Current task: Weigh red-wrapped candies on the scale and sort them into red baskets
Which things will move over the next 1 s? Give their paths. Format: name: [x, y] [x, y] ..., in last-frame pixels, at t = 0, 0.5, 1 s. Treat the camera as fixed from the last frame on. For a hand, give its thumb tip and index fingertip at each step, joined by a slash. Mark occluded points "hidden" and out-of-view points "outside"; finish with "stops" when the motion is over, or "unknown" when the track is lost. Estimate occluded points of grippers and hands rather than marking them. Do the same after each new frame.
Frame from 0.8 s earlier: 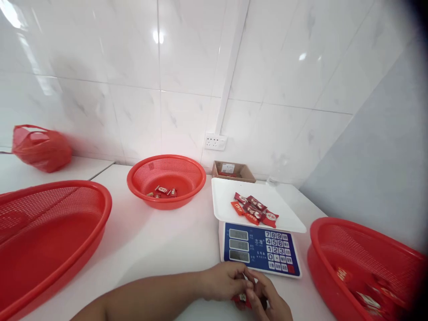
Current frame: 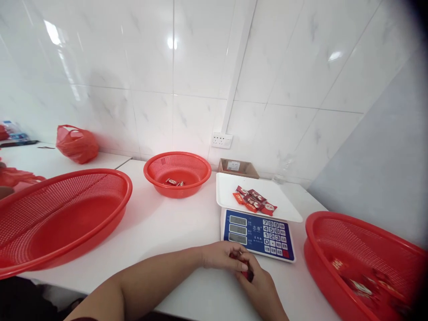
left hand: [248, 271]/[250, 265] [246, 262]/[249, 256] [245, 258]/[251, 257]

